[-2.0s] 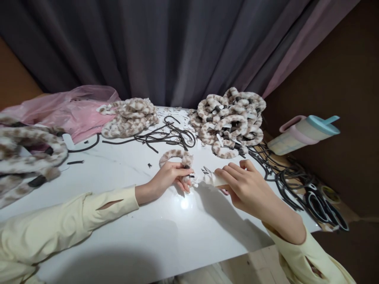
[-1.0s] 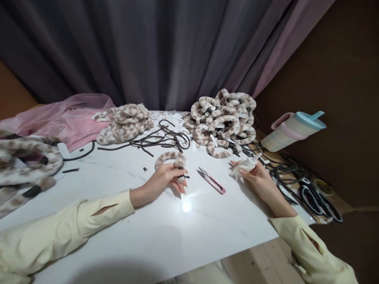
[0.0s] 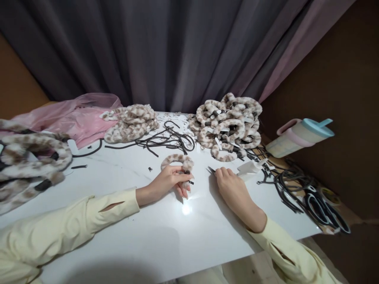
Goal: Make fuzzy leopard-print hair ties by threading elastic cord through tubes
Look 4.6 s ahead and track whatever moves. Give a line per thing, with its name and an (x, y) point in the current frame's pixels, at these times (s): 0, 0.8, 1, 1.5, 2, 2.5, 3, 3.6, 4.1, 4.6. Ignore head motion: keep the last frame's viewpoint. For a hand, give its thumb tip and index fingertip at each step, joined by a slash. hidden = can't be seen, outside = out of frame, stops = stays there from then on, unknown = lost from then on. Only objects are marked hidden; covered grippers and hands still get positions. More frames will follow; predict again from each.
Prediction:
fuzzy leopard-print hair tie: (178, 167) (189, 171) (190, 171) (190, 171) (189, 172) (188, 174) (183, 170) (180, 171) stops
pink-handled thread snips: (214, 173) (207, 194) (207, 194) (207, 195) (207, 195) (208, 193) (207, 192) (205, 191) (205, 188) (201, 189)
left hand: (195, 176)/(192, 180) (195, 173)/(200, 174) (196, 174)/(201, 174) (195, 174)/(201, 174) (195, 175)/(202, 177) (197, 174)/(198, 183) (203, 178)/(198, 179) (199, 175)/(193, 177) (199, 173)/(194, 184) (198, 172)/(194, 185)
right hand: (224, 178)/(218, 181) (202, 194)/(201, 201) (202, 194)/(200, 201) (202, 195)/(199, 200) (202, 194)/(200, 201) (204, 190)/(202, 202) (204, 196)/(203, 200) (206, 195)/(206, 196) (204, 193)/(204, 192) (201, 193)/(200, 191)

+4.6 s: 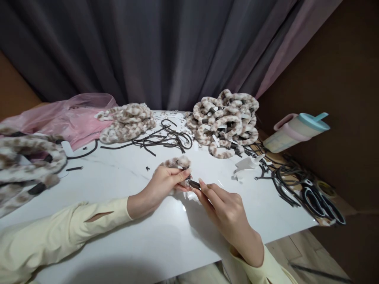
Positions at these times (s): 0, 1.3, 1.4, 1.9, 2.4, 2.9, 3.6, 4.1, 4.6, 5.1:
fuzzy leopard-print hair tie: (176, 169) (176, 168) (176, 168) (176, 168) (173, 162) (165, 160) (171, 163) (177, 166) (176, 166) (174, 166)
pink-handled thread snips: (199, 187) (203, 185) (203, 185) (198, 184) (193, 174) (185, 166) (199, 166) (205, 167) (207, 168) (201, 168)
left hand: (196, 170)/(192, 182) (194, 167)/(193, 180) (195, 167)/(193, 180) (194, 168)/(193, 181) (190, 158)/(189, 170) (185, 156)/(183, 166) (185, 155)/(186, 162) (187, 160)/(189, 166) (189, 156)/(189, 167) (190, 157)/(190, 167)
right hand: (199, 190)/(198, 189) (204, 189)/(203, 190) (203, 189)/(202, 189) (200, 188)/(198, 186) (192, 176)/(193, 180) (187, 173)/(186, 173) (194, 167)/(202, 177) (196, 169)/(207, 176) (197, 169)/(207, 176) (193, 169)/(201, 176)

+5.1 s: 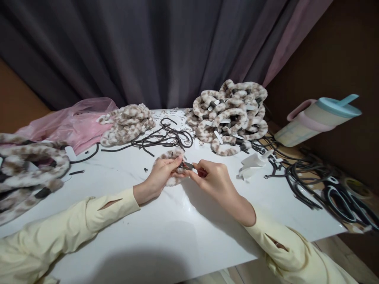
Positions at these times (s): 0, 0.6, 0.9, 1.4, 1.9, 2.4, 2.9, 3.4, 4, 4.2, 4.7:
fuzzy leopard-print hair tie: (169, 166) (168, 166) (123, 173) hidden hidden hidden hidden hidden hidden hidden hidden
pink-handled thread snips: (194, 169) (201, 166) (214, 160) (211, 162) (262, 192) (257, 192) (250, 193) (240, 194) stops
left hand: (186, 156)/(188, 167) (178, 149)/(180, 160) (97, 153)/(101, 173) outside unknown
right hand: (189, 169)/(199, 177) (194, 167)/(204, 174) (204, 163)/(213, 169) (205, 169)/(213, 171) (254, 191)/(262, 198) (248, 182)/(241, 172) (97, 170)/(104, 153) (92, 174)/(101, 156) (96, 186)/(112, 163) (99, 185)/(112, 164) (99, 177)/(110, 158)

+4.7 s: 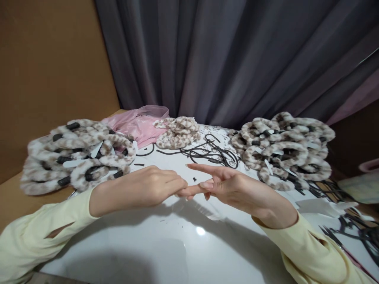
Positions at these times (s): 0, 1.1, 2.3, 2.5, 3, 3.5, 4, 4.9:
left hand: (177, 188)/(175, 197) (175, 197)/(177, 207) (174, 202)/(179, 212) (172, 200)/(180, 212) (167, 207)/(177, 220) (173, 202)/(178, 214) (186, 205)/(183, 212) (192, 191)/(187, 201)
right hand: (200, 184)/(186, 164) (201, 189)/(181, 172) (198, 192)/(182, 173) (198, 190)/(182, 172) (197, 199)/(180, 175) (199, 194)/(181, 174) (199, 195)/(184, 173) (196, 187)/(189, 187)

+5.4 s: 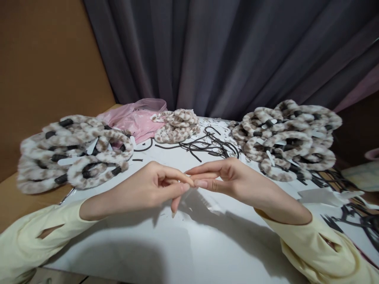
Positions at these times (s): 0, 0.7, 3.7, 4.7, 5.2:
left hand: (189, 183)/(193, 192) (185, 181)/(183, 180) (182, 203)/(183, 206) (183, 193)/(183, 200) (179, 190)/(188, 194)
right hand: (193, 183)/(183, 178) (210, 198)/(173, 185) (195, 200)/(197, 198) (192, 198)/(199, 197) (196, 198)/(194, 194)

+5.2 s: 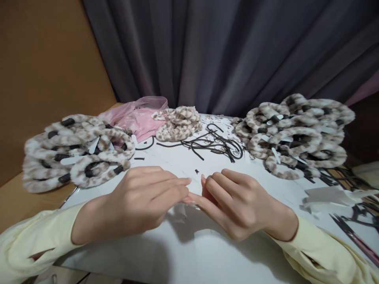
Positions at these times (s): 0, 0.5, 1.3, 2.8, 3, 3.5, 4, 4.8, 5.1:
left hand: (180, 190)/(189, 195) (186, 191)/(187, 197) (181, 191)/(184, 203) (183, 201)/(183, 208) (181, 194)/(182, 205) (176, 198)/(183, 210) (182, 210)/(196, 202) (181, 207)/(184, 213) (187, 209)/(196, 201)
right hand: (198, 198)/(196, 194) (200, 192)/(201, 195) (201, 196)/(200, 203) (203, 199)/(196, 204) (205, 200)/(198, 206) (206, 206)/(187, 201) (205, 212)/(196, 201) (207, 215)/(198, 206) (206, 211)/(203, 208)

